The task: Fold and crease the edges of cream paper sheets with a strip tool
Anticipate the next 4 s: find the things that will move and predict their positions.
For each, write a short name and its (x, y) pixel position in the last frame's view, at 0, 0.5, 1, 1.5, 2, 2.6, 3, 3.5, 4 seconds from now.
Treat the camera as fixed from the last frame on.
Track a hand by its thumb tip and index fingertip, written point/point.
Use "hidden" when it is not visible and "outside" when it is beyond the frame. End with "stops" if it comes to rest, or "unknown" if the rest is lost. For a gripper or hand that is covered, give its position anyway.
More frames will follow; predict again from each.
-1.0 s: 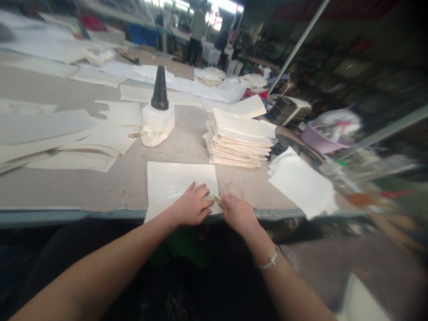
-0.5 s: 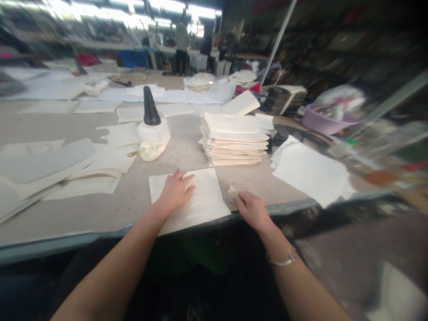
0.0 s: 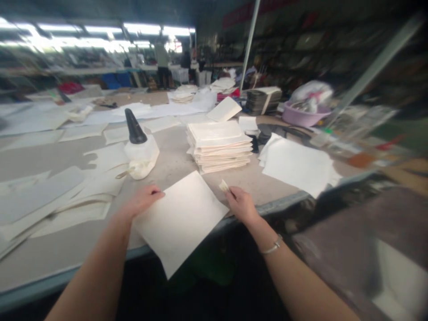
cream paper sheet: (182, 218) (168, 211) stops
pale strip creasing tool: (225, 187) (211, 189) (198, 184) (194, 184) (193, 194) (194, 188) (192, 204) (190, 218) (194, 190)
left hand: (163, 193)/(160, 197) (168, 255)/(184, 218) (182, 248)/(193, 226) (188, 249)/(195, 225) (188, 249)/(196, 225) (189, 248)/(196, 225) (188, 246)/(195, 224) (187, 244)/(195, 224) (176, 250)/(188, 234)
right hand: (226, 192)/(229, 199) (214, 194)/(215, 199) (201, 186)/(203, 190) (198, 187)/(200, 190) (200, 195)/(200, 198) (200, 189)/(200, 192) (201, 205)/(199, 208) (199, 219)/(200, 221) (199, 191)/(200, 194)

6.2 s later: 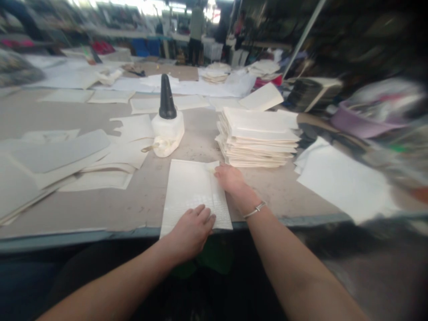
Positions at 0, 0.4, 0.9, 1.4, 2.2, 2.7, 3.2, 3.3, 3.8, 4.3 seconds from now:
pale strip creasing tool: (214, 172) (215, 189) (218, 212) (220, 206) (217, 209) (226, 202) (234, 185) (235, 185) (228, 181) (230, 185)
left hand: (210, 230)/(215, 219) (210, 229)/(215, 220) (209, 229)/(213, 222) (209, 229)/(213, 221) (210, 231)/(213, 224) (179, 185)/(170, 175) (176, 182)/(172, 183) (171, 188)/(164, 195) (211, 236)/(220, 214) (215, 238)/(229, 217)
right hand: (217, 173)/(217, 176) (221, 190)/(223, 195) (226, 212)/(228, 218) (225, 210)/(228, 214) (225, 212)/(228, 217) (230, 208)/(234, 214) (236, 191)/(239, 199) (236, 190)/(240, 198) (231, 184)/(231, 188) (236, 188)/(236, 192)

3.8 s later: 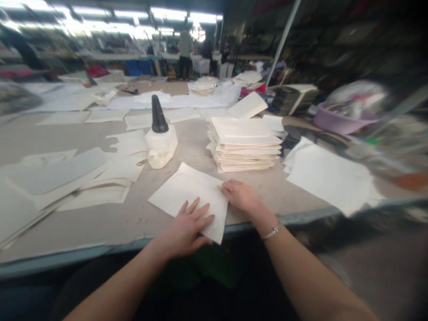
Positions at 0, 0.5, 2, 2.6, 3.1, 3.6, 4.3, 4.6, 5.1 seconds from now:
pale strip creasing tool: (221, 186) (224, 190) (231, 198) (227, 206) (232, 196) (231, 201) (230, 205) (229, 215) (233, 208)
left hand: (208, 241)/(215, 219) (212, 243)/(224, 221) (219, 245)/(228, 221) (213, 240)/(229, 220) (223, 240)/(229, 228) (225, 239)/(230, 228) (225, 238)/(228, 234) (225, 239)/(225, 238) (225, 238)/(222, 238)
right hand: (224, 189)/(225, 193) (229, 192)/(230, 196) (236, 203)/(236, 205) (238, 211)/(233, 211) (237, 200)/(237, 202) (236, 203)/(237, 207) (236, 211)/(237, 215) (236, 218)/(237, 224) (237, 211)/(241, 217)

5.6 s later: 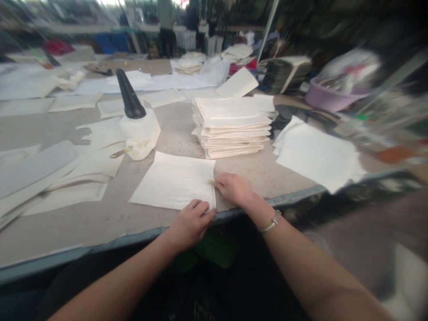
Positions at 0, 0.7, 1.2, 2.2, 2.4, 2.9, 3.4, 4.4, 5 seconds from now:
cream paper sheet: (177, 182) (177, 182) (178, 181) (178, 182) (179, 181) (179, 181) (179, 181) (169, 190) (161, 198)
pale strip creasing tool: (213, 183) (218, 189) (216, 205) (222, 179) (217, 176) (216, 197) (213, 218) (225, 168) (187, 186)
left hand: (211, 220)/(217, 212) (208, 220)/(214, 215) (208, 218)/(210, 219) (202, 213)/(205, 210) (198, 206)/(199, 203) (198, 206)/(198, 203) (205, 217)/(205, 205) (181, 234)/(191, 232) (165, 216)/(161, 193)
right hand: (216, 182)/(219, 186) (221, 191)/(224, 196) (223, 206)/(226, 212) (226, 184)/(228, 189) (221, 179)/(222, 182) (224, 200)/(224, 205) (220, 215)/(225, 220) (227, 173)/(224, 176) (190, 187)/(191, 190)

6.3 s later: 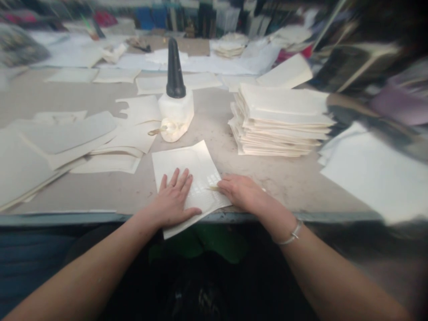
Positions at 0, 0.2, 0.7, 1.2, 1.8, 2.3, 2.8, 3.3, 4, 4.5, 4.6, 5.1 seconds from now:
cream paper sheet: (188, 184) hidden hidden hidden hidden (188, 183) (192, 182) (199, 179) stops
pale strip creasing tool: (214, 188) (217, 195) (215, 184) (219, 204) (206, 169) (209, 179) (238, 173) (240, 181) (238, 183) (241, 189) (246, 184) (235, 185)
right hand: (221, 189)/(223, 194) (224, 196)/(227, 201) (220, 187)/(222, 191) (227, 206)/(229, 211) (212, 171)/(214, 174) (219, 181)/(217, 185) (240, 178)/(243, 185) (245, 184)/(245, 189) (244, 187)/(243, 190) (249, 191)/(246, 193) (250, 188)/(248, 190) (243, 188)/(242, 192)

